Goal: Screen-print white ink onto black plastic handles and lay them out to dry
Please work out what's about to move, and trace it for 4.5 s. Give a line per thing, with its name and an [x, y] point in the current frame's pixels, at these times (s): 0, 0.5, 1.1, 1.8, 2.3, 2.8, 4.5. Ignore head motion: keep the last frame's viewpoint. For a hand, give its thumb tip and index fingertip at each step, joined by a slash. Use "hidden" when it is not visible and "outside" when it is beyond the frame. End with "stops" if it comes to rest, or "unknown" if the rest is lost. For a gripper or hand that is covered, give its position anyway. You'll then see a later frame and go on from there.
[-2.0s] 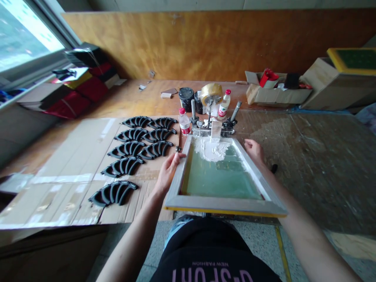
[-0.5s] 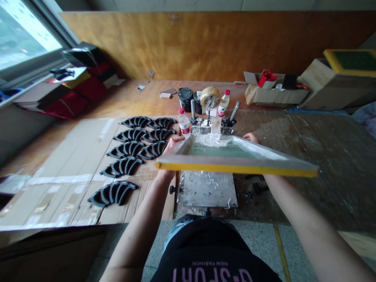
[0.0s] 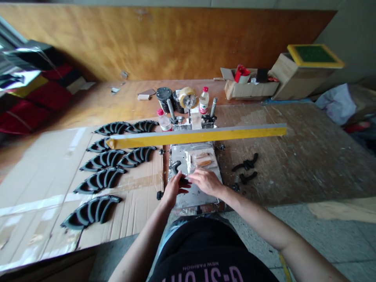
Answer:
screen-printing frame with green mesh: [199, 137] [199, 137] [199, 170] [198, 173] [198, 173] [201, 139] [199, 171]
small ink-covered squeegee: [196, 121] [196, 121] [196, 121] [190, 166] [188, 155] [190, 127] [190, 127]
curved black plastic handle: [176, 168] [147, 181] [121, 191] stops
curved black plastic handle: [240, 166] [224, 157] hidden hidden hidden [141, 185] [141, 185]
left hand: [180, 171]/[184, 177] [153, 175]/[151, 180] [159, 161]/[167, 161] [173, 176]/[170, 169] [172, 175]/[168, 168] [148, 138]/[158, 136] [157, 162]/[165, 160]
right hand: [193, 176]/[191, 174] [225, 160]/[222, 155] unknown

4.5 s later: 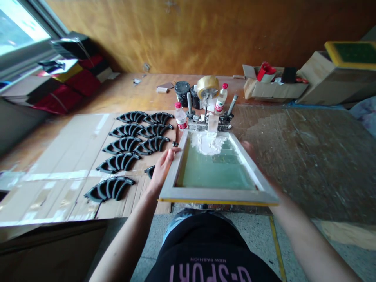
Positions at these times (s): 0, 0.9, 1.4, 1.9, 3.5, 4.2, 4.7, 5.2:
screen-printing frame with green mesh: [213, 166] [209, 169] [211, 169] [222, 124] [214, 164] [208, 168] [209, 170] [220, 132]
small ink-covered squeegee: [213, 124] [206, 152] [211, 128] [212, 113] [212, 113] [207, 161] [205, 149] [209, 116]
curved black plastic handle: hidden hidden hidden [209, 155] hidden [158, 171] [158, 171] hidden
left hand: [174, 151]/[180, 151] [184, 167]/[182, 162] [176, 157]/[180, 155] [183, 143]/[190, 144] [172, 150]/[181, 150] [183, 168]/[181, 162] [183, 167]/[180, 160] [166, 127]/[178, 128]
right hand: [231, 146]/[228, 143] [213, 156]/[209, 157] [220, 130]/[219, 116] [214, 159]/[213, 156] [233, 148]/[230, 145] [213, 162]/[209, 164] [209, 153]/[205, 150] unknown

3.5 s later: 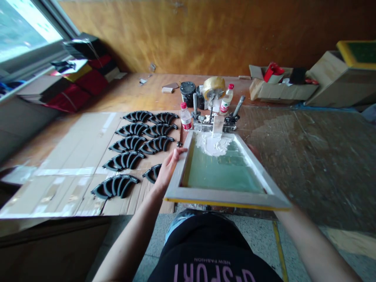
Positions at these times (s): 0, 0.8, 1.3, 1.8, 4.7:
screen-printing frame with green mesh: [220, 166] [212, 170] [214, 171] [227, 134] [265, 138]
small ink-covered squeegee: [218, 125] [213, 164] [211, 151] [216, 117] hidden
left hand: [178, 151]/[186, 151] [188, 169]/[185, 163] [187, 168]/[185, 161] [173, 128]/[184, 129] [307, 202]/[295, 197]
right hand: [238, 150]/[235, 146] [218, 163]/[213, 165] [214, 154]/[210, 151] unknown

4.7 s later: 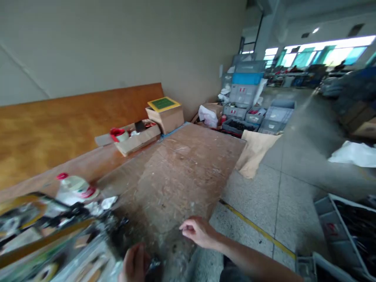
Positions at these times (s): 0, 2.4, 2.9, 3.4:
large brown paper sack: [256, 151] [253, 110] [253, 105] [236, 122]
right hand: [184, 234]/[179, 232] [311, 117]/[304, 122] [270, 89]/[268, 96] [228, 99]/[228, 104]

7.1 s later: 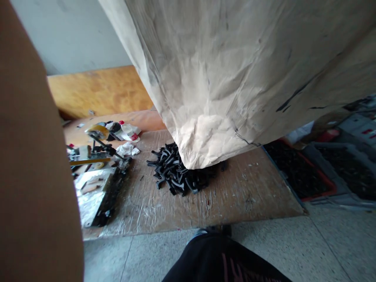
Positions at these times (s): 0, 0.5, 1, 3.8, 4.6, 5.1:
pile of black plastic handles: [182, 171] [182, 171] [182, 171] [182, 171] [182, 171] [138, 131]

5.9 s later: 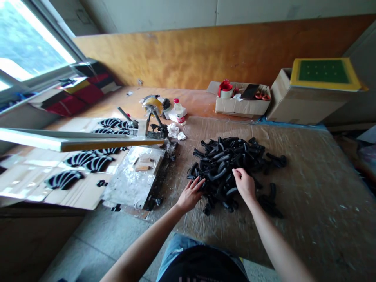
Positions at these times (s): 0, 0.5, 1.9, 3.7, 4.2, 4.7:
screen-printing frame with green mesh: [82, 139] [82, 139] [71, 162] [50, 141] [35, 138] [35, 138]
pile of black plastic handles: [232, 168] [221, 173] stops
curved black plastic handle: hidden [234, 170] hidden [136, 162] [109, 173] [78, 186]
left hand: [200, 199]/[206, 193] [152, 199]/[157, 198] [65, 145]/[88, 149] [73, 138]/[95, 138] unknown
right hand: [233, 171]/[232, 171] [236, 169]/[240, 168] [154, 149]/[158, 143] [144, 164]/[146, 157] [174, 166]/[177, 164] [159, 162]/[159, 154]

